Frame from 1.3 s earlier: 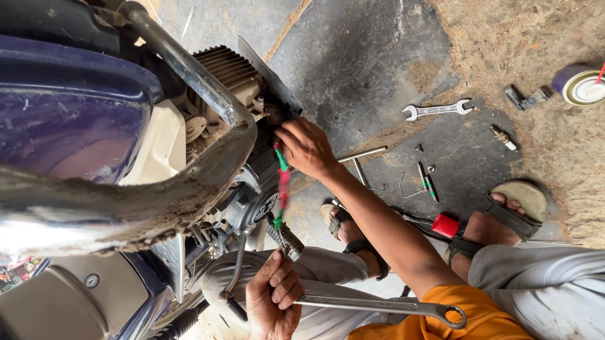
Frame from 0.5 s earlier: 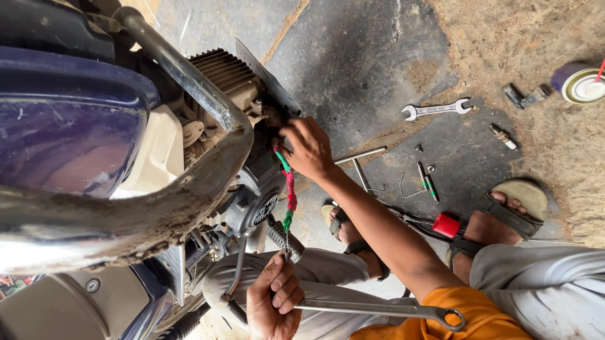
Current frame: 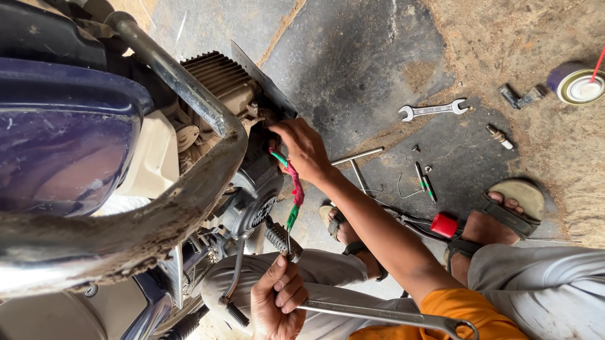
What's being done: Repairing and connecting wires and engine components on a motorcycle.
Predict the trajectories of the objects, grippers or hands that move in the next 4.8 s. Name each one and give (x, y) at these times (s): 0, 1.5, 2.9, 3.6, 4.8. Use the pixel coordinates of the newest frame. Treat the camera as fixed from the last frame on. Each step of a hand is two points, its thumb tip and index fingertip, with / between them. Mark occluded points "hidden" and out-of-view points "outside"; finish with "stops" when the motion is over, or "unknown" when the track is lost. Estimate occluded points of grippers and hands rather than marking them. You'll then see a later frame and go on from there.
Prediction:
large steel combination wrench: (371, 314) (353, 296) (371, 270) (394, 273) (353, 260)
red and green taped wire with spark plug: (297, 191) (272, 182) (274, 187) (287, 182) (257, 178)
left hand: (276, 260)/(282, 260) (265, 258)/(272, 254) (260, 245)/(268, 245) (268, 232)/(279, 231) (232, 234)/(243, 236)

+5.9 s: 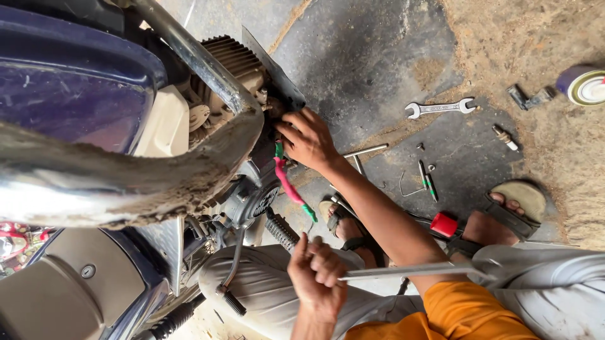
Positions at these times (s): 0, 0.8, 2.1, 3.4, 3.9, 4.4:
large steel combination wrench: (395, 272) (430, 272) (328, 285) (292, 312) (308, 298) (308, 301)
red and green taped wire with spark plug: (286, 183) (293, 180) (268, 174) (275, 170) (298, 154) (298, 148)
left hand: (298, 237)/(309, 251) (328, 215)/(334, 213) (311, 205)/(332, 185) (261, 268)/(272, 285) (280, 258)/(290, 276) (267, 262)/(281, 279)
right hand: (283, 139)/(280, 124) (291, 138)/(278, 125) (268, 298)/(250, 292) (273, 117)/(263, 106) (277, 117)/(263, 105) (290, 110)/(276, 97)

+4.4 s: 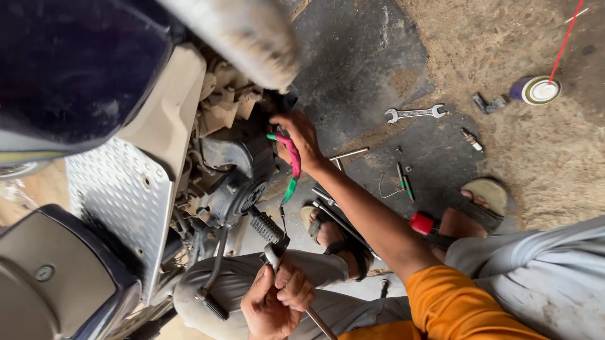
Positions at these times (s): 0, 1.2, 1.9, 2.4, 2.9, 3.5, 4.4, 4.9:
large steel combination wrench: (304, 304) hidden hidden (291, 299) outside outside outside outside
red and green taped wire with spark plug: (295, 162) (261, 176) (305, 188) (306, 194) outside outside outside outside
right hand: (283, 133)/(275, 118) (285, 132)/(284, 120) (292, 126)/(301, 122) (311, 153)/(301, 135) outside outside outside outside

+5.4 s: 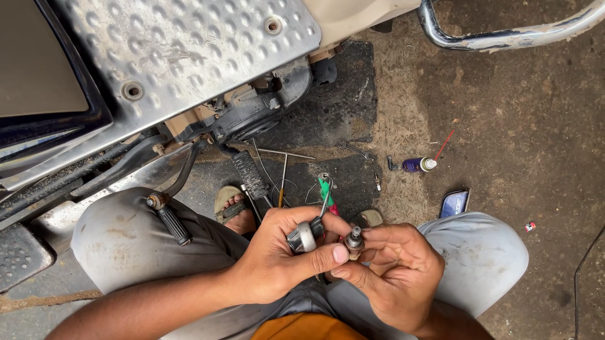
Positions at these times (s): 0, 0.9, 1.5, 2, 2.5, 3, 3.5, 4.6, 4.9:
large steel combination wrench: (306, 239) (302, 250) (299, 244) (305, 251) (312, 245) (320, 245) (337, 240) (336, 266) (335, 274)
red and green taped wire with spark plug: (331, 210) (316, 198) (341, 207) (336, 282) (335, 231) (341, 200) (327, 197) (384, 231) (392, 235)
left hand: (343, 250)/(351, 242) (349, 271)/(347, 250) (346, 259)/(353, 244) (352, 264)/(355, 251) (355, 258)/(351, 236) (366, 261)/(366, 230) (388, 257)/(382, 238) (377, 281)/(388, 272) (379, 288)/(390, 282)
right hand: (346, 267)/(365, 231) (357, 268)/(371, 242) (351, 264)/(373, 245) (364, 281)/(367, 246) (388, 233)/(374, 206) (382, 241)/(386, 217) (406, 252)/(413, 228) (429, 272)/(429, 228) (432, 281)/(433, 227)

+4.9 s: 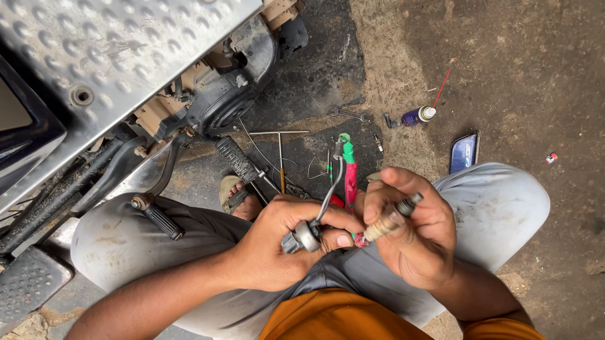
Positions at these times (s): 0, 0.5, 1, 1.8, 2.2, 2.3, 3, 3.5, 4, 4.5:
large steel combination wrench: (306, 238) (311, 243) (304, 232) (299, 242) (299, 239) (299, 238) (299, 237) (292, 221) (293, 226) (293, 230)
red and green taped wire with spark plug: (351, 189) (325, 186) (305, 186) (306, 196) (308, 191) (309, 192) (310, 203) (289, 187) (291, 186) (300, 190)
left hand: (349, 242)/(359, 234) (351, 243)/(360, 231) (336, 226)/(344, 213) (341, 241)/(347, 235) (341, 239)/(346, 231) (341, 238)/(346, 230) (338, 241)/(340, 247) (327, 221)/(329, 217) (327, 222)/(328, 216) (328, 228)/(332, 225)
right hand: (393, 223)/(386, 172) (390, 215)/(377, 154) (382, 206)/(388, 151) (394, 215)/(388, 157) (392, 214)/(376, 156) (391, 216)/(373, 157) (390, 227)/(380, 172) (380, 200)/(369, 168) (391, 197)/(372, 175) (390, 209)/(387, 190)

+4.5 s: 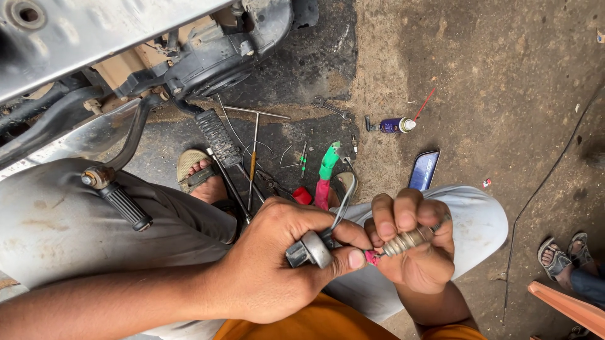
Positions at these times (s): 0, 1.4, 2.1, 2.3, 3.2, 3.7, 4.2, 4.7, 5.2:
large steel combination wrench: (317, 249) (288, 215) (281, 209) (275, 207) (312, 198) (247, 178) (233, 165) hidden hidden
red and green taped wire with spark plug: (322, 198) (363, 190) (354, 158) (347, 160) (341, 165) (348, 150) (320, 146) (317, 154) (321, 173)
left hand: (362, 256)/(365, 253) (339, 184)/(338, 195) (295, 143)/(300, 152) (294, 135)/(299, 157) (325, 188)/(324, 168) (250, 136)/(255, 144) (236, 129)/(235, 135) (311, 153)/(313, 135) (321, 154)/(323, 150)
right hand: (415, 238)/(420, 219) (450, 145)/(428, 122) (422, 112)/(406, 109) (375, 133)/(380, 109) (332, 180)/(342, 166) (407, 127)/(420, 103) (337, 124)/(351, 121) (332, 127)/(342, 104) (353, 159)/(343, 135)

